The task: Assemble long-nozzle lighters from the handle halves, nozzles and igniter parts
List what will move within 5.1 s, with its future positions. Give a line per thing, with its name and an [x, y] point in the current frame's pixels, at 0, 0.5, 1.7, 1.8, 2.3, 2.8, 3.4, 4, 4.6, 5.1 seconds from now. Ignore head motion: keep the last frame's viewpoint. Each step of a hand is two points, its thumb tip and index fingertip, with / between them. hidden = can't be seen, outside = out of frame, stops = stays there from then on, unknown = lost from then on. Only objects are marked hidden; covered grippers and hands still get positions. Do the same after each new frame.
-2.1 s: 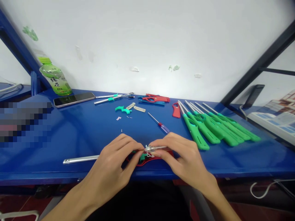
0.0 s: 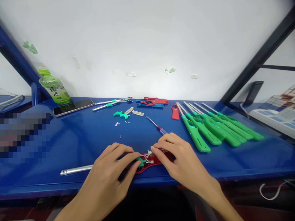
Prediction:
left hand: [137, 159]/[143, 157] [137, 159]/[143, 157] [136, 158]/[142, 154] [136, 159]/[140, 156] [130, 166]/[139, 159] [131, 166]/[139, 159] [132, 165]/[140, 159] stops
right hand: [154, 148]/[151, 154] [154, 148]/[155, 153] [153, 150]/[156, 157] [153, 150]/[156, 157] [154, 152]/[155, 158] [155, 152]/[153, 155] [161, 154]/[153, 157] [157, 163]/[147, 160] [159, 163]/[149, 161] [160, 161]/[150, 161]

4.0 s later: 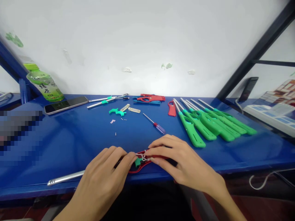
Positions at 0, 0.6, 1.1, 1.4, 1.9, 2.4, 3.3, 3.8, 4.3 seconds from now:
left hand: [126, 159]/[135, 156] [126, 160]/[135, 157] [127, 160]/[134, 157] [127, 159]/[134, 156] [130, 159]/[135, 157] [130, 157]/[135, 154] [125, 157]/[134, 155] [123, 155]/[129, 159] [123, 153]/[129, 157]
right hand: [152, 159]/[143, 157] [154, 159]/[144, 158] [156, 158]/[145, 158] [156, 157]/[144, 158] [151, 164]/[142, 152] [141, 164]/[137, 159] [140, 166]/[136, 159] stops

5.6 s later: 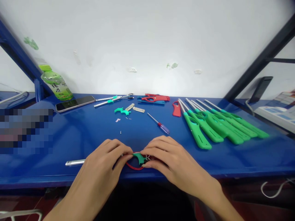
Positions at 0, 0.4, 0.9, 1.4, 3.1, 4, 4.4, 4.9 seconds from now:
red handle half cover: [177, 109] [177, 109] [177, 109] [177, 109] [174, 116] [173, 119] [173, 116] [148, 157]
left hand: [130, 150]/[133, 155] [125, 156]/[129, 157] [117, 154]/[124, 158] [120, 157]/[131, 155] [113, 160]/[125, 152] [112, 158]/[123, 150] [109, 155]/[120, 147] [115, 160]/[123, 138]
right hand: [143, 165]/[139, 157] [144, 165]/[140, 158] [145, 165]/[141, 157] [145, 165]/[140, 158] [172, 114]/[173, 109] [174, 124]/[177, 121] [174, 119]/[182, 124] [159, 159]/[166, 153]

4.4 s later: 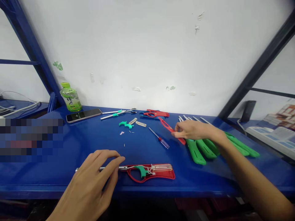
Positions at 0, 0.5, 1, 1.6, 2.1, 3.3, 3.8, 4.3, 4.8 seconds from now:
red long-nozzle lighter body with green trigger: [141, 173] [139, 172] [140, 173] [140, 172] [139, 172] [140, 171] [140, 170] [140, 166] [140, 169]
red handle half cover: [173, 131] [149, 170] [148, 173] [148, 172] [147, 172] [149, 171] [148, 169] [148, 166] [149, 168]
left hand: [116, 166]/[126, 159] [120, 171]/[130, 150] [123, 173]/[133, 161] [119, 168]/[133, 165] [119, 169]/[132, 165] [118, 171]/[133, 165] [111, 171]/[132, 163] [116, 169]/[131, 160] [120, 169]/[133, 165]
right hand: [173, 135]/[181, 139] [160, 174]/[167, 167] [161, 175]/[160, 170] [161, 177]/[160, 166] [159, 179]/[162, 167] [158, 176]/[161, 174] [158, 175]/[152, 160] [156, 170]/[149, 159] [159, 174]/[150, 165]

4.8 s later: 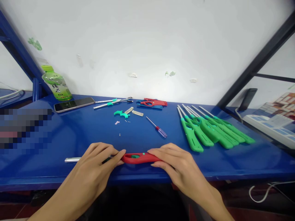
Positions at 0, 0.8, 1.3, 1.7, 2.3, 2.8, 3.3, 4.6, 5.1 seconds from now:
red long-nozzle lighter body with green trigger: [136, 158] [144, 166] [147, 160] [143, 168] [142, 160] [131, 156] [129, 153] stops
red handle half cover: [145, 158] [153, 166] [156, 162] [152, 171] hidden hidden hidden hidden hidden
small screwdriver with purple and red handle: [157, 128] [157, 128] [157, 128] [157, 128] [157, 128] [157, 128] [157, 128] [152, 123] [158, 109]
tiny silver screw: [120, 134] [120, 134] [120, 134] [120, 134] [120, 134] [120, 134] [120, 134] [112, 120] [117, 108]
left hand: [115, 159]/[129, 155] [118, 166]/[132, 159] [116, 162]/[126, 155] [106, 171]/[130, 165] [116, 167]/[129, 154] [117, 161]/[126, 152] [119, 160]/[124, 143] [112, 119]/[111, 124] [117, 106]/[116, 107]
right hand: [155, 162]/[147, 154] [150, 171]/[148, 163] [156, 166]/[153, 158] [154, 178]/[150, 163] [159, 167]/[153, 156] [156, 167]/[148, 151] [162, 151]/[154, 145] [158, 125]/[160, 127] [166, 101]/[161, 105]

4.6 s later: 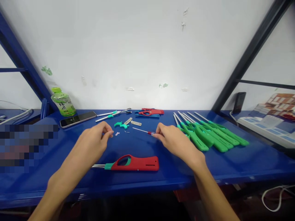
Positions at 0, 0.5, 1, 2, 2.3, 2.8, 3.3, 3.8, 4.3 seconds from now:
red long-nozzle lighter body with green trigger: [129, 163] [129, 163] [129, 163] [129, 163] [129, 163] [129, 163] [122, 163] [118, 163] [122, 162]
small screwdriver with purple and red handle: [149, 133] [151, 121] [150, 119] [150, 119] [150, 119] [158, 119] [162, 144] [160, 145] [159, 145]
tiny silver screw: [113, 133] [117, 122] [119, 122] [122, 123] [122, 123] [139, 135] [158, 160] hidden hidden
left hand: [112, 131]/[112, 136] [117, 120]/[116, 121] [121, 122]/[122, 123] [124, 123]/[125, 123] [125, 122]/[127, 122] [141, 136]/[141, 140] [155, 159]/[158, 166] [152, 158]/[157, 162] [157, 155]/[162, 163]
right hand: [155, 134]/[157, 136] [157, 114]/[154, 117] [158, 113]/[155, 117] [158, 114]/[155, 117] [158, 114]/[155, 116] [166, 113]/[164, 105] [161, 138]/[152, 134] [161, 136]/[151, 133] [159, 139]/[155, 134]

